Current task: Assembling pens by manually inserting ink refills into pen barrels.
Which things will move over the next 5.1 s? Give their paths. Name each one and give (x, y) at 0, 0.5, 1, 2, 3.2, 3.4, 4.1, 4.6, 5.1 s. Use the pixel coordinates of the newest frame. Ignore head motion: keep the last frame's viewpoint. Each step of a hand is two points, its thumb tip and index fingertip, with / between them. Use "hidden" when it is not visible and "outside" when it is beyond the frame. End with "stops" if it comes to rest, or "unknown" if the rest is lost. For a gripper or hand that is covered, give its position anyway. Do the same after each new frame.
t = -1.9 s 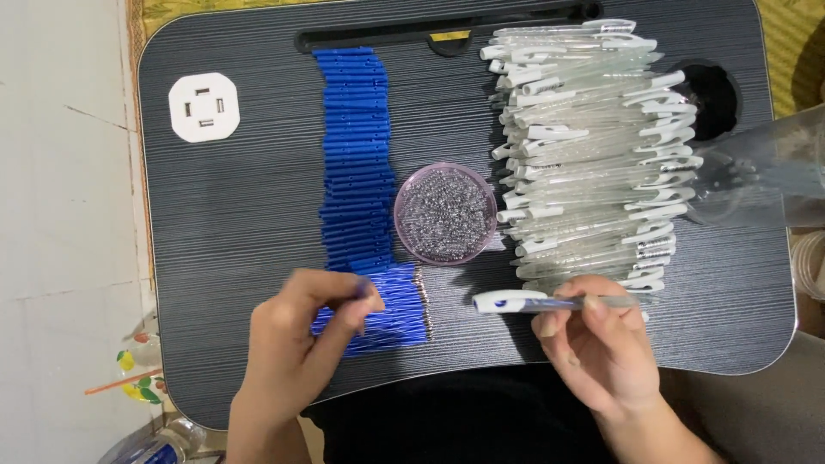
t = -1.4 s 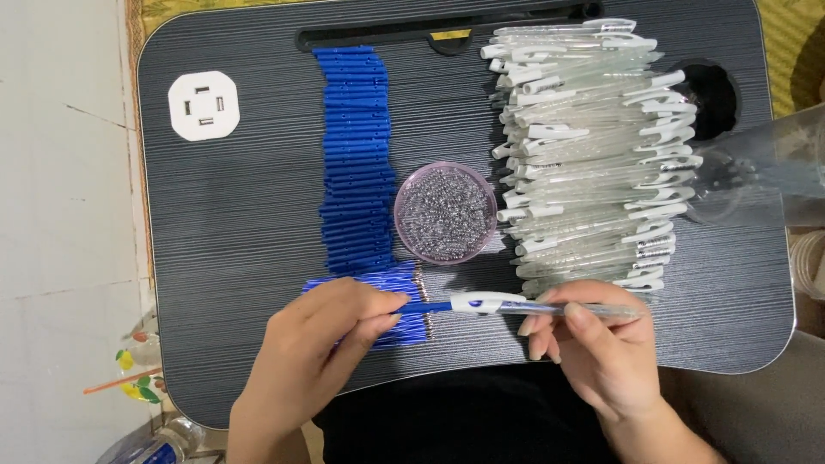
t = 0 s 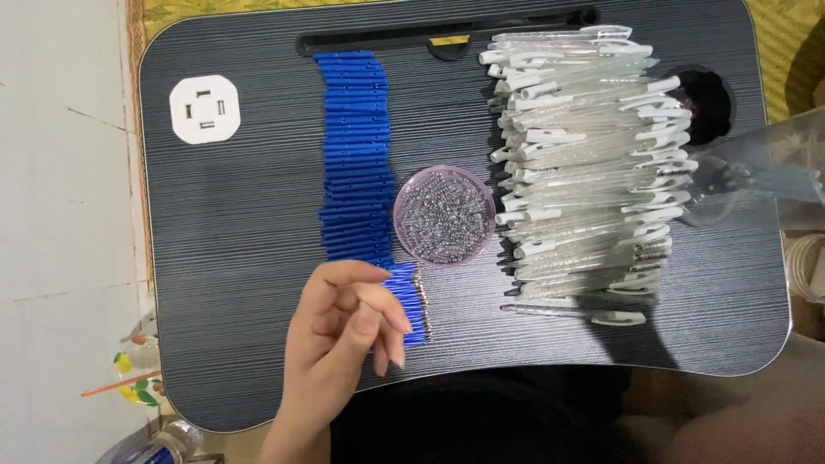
clear pen barrel with white clip: (574, 313) (574, 313) (546, 323) (598, 294) (625, 286) (620, 285) (558, 288) (564, 288) (525, 329)
blue plastic pen plunger: hidden hidden hidden hidden hidden hidden (438, 286) (442, 289) (421, 325)
left hand: (375, 307)/(380, 272) (415, 302)/(414, 280) (443, 250)/(436, 248) (463, 301)/(461, 294) (357, 256)/(347, 246) (361, 257)/(350, 252) (425, 301)/(423, 294) (431, 302)/(419, 297) (436, 343)/(426, 314)

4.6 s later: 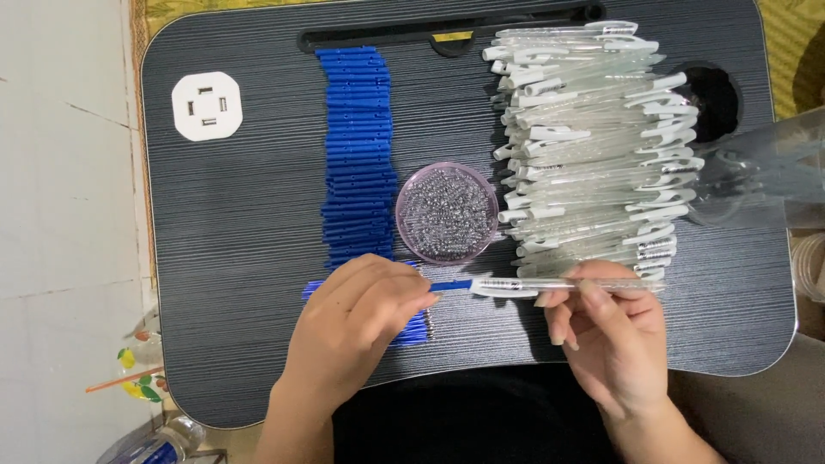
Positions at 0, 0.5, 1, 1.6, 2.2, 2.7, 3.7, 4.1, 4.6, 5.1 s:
clear pen barrel with white clip: (567, 285) (528, 326) (516, 327) (574, 313) (557, 319) (553, 324) (577, 350) (577, 375) (592, 368) (638, 341)
blue plastic pen plunger: (445, 286) (423, 322) (467, 317) (497, 299) (496, 311) (495, 323) (520, 348) (511, 362) (467, 341) (370, 307)
left hand: (434, 299)/(422, 293) (438, 340)/(428, 311) (443, 320)/(444, 309) (420, 307)/(425, 301) (448, 309)/(444, 313) (440, 318)/(441, 327) (466, 341)/(462, 349) (460, 340)/(459, 352) (436, 332)/(436, 345) (373, 306)/(385, 328)
right hand: (588, 291)/(575, 275) (556, 331)/(542, 322) (560, 321)/(537, 356) (591, 334)/(600, 312) (578, 335)/(582, 316) (579, 337)/(581, 318) (569, 348)/(574, 344) (556, 381)/(566, 367) (577, 383)/(580, 369) (634, 350)/(629, 340)

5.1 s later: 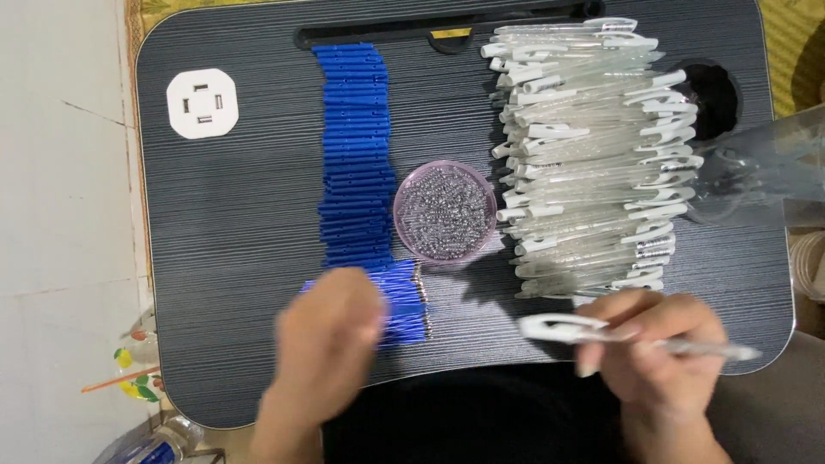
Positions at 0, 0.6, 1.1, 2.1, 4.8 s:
clear pen barrel with white clip: (638, 339) (650, 322) (579, 313) (564, 322) hidden
blue plastic pen plunger: (368, 305) (282, 275) (241, 301) (428, 336) hidden
blue ink refill: hidden hidden (374, 292) (564, 322) hidden
left hand: (371, 303)/(383, 326) (317, 296)/(305, 285) (307, 302)/(252, 321) (410, 332)/(400, 345) (441, 332)/(451, 324)
right hand: (634, 348)/(628, 338) (649, 328)/(645, 316) (572, 321)/(569, 306) (582, 326)/(567, 320) unknown

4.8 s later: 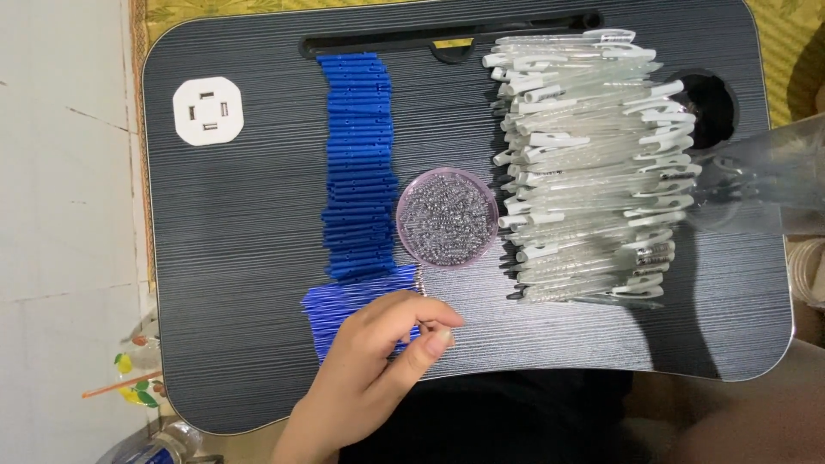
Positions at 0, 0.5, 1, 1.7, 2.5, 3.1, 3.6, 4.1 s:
clear pen barrel with white clip: hidden hidden hidden (590, 302) (613, 314) (602, 312) (602, 313) (607, 305)
small metal spring: hidden hidden hidden hidden (461, 246) (454, 245) (456, 241) (450, 232)
left hand: (447, 339)/(456, 330) (445, 336)/(456, 328) (445, 335)/(455, 325) (452, 276)/(452, 261) (456, 254)/(457, 238) (454, 256)/(447, 250) (454, 253)/(451, 240) (446, 250)/(447, 237)

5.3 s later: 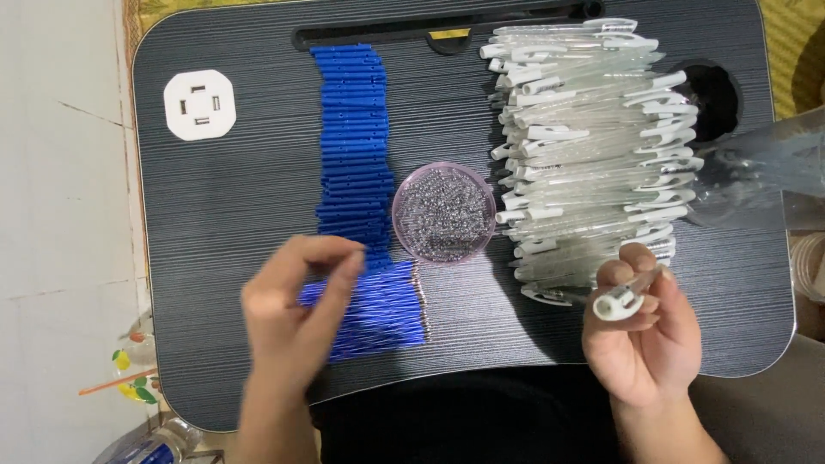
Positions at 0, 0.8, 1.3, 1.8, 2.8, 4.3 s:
clear pen barrel with white clip: (632, 291) (613, 287) (556, 285) (514, 304) (547, 288) (511, 340)
blue plastic pen plunger: hidden hidden hidden hidden (369, 242) (443, 335)
blue ink refill: hidden (366, 287) (371, 287) (478, 306) (555, 286) (509, 340)
left hand: (360, 268)/(355, 246) (315, 301)/(309, 294) (318, 298)/(308, 295) (386, 340)/(375, 299) (346, 260)/(340, 248) (426, 352)/(422, 333)
right hand: (664, 279)/(651, 266) (650, 274)/(637, 264) (594, 286)/(585, 275) (553, 304)/(543, 291) (588, 283)/(574, 275) (506, 356)/(502, 327)

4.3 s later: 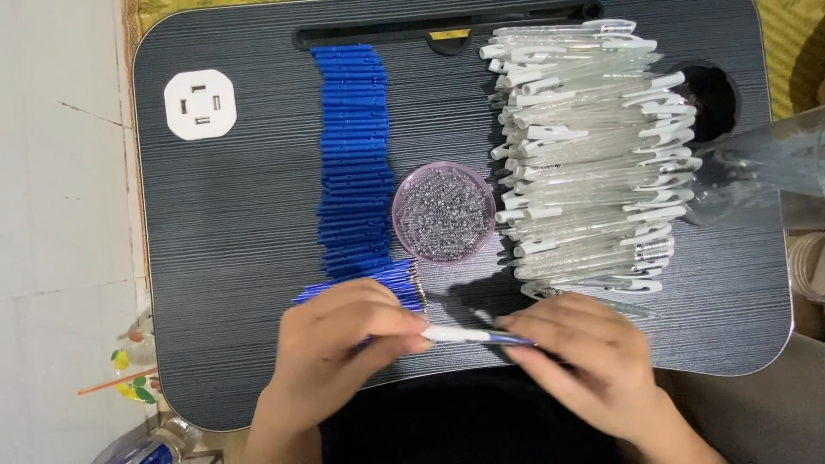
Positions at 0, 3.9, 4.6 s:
left hand: (428, 351)/(425, 332) (141, 283)/(117, 252) (153, 277)/(149, 253)
right hand: (507, 356)/(504, 326) (819, 244)/(795, 230) (768, 235)/(765, 212)

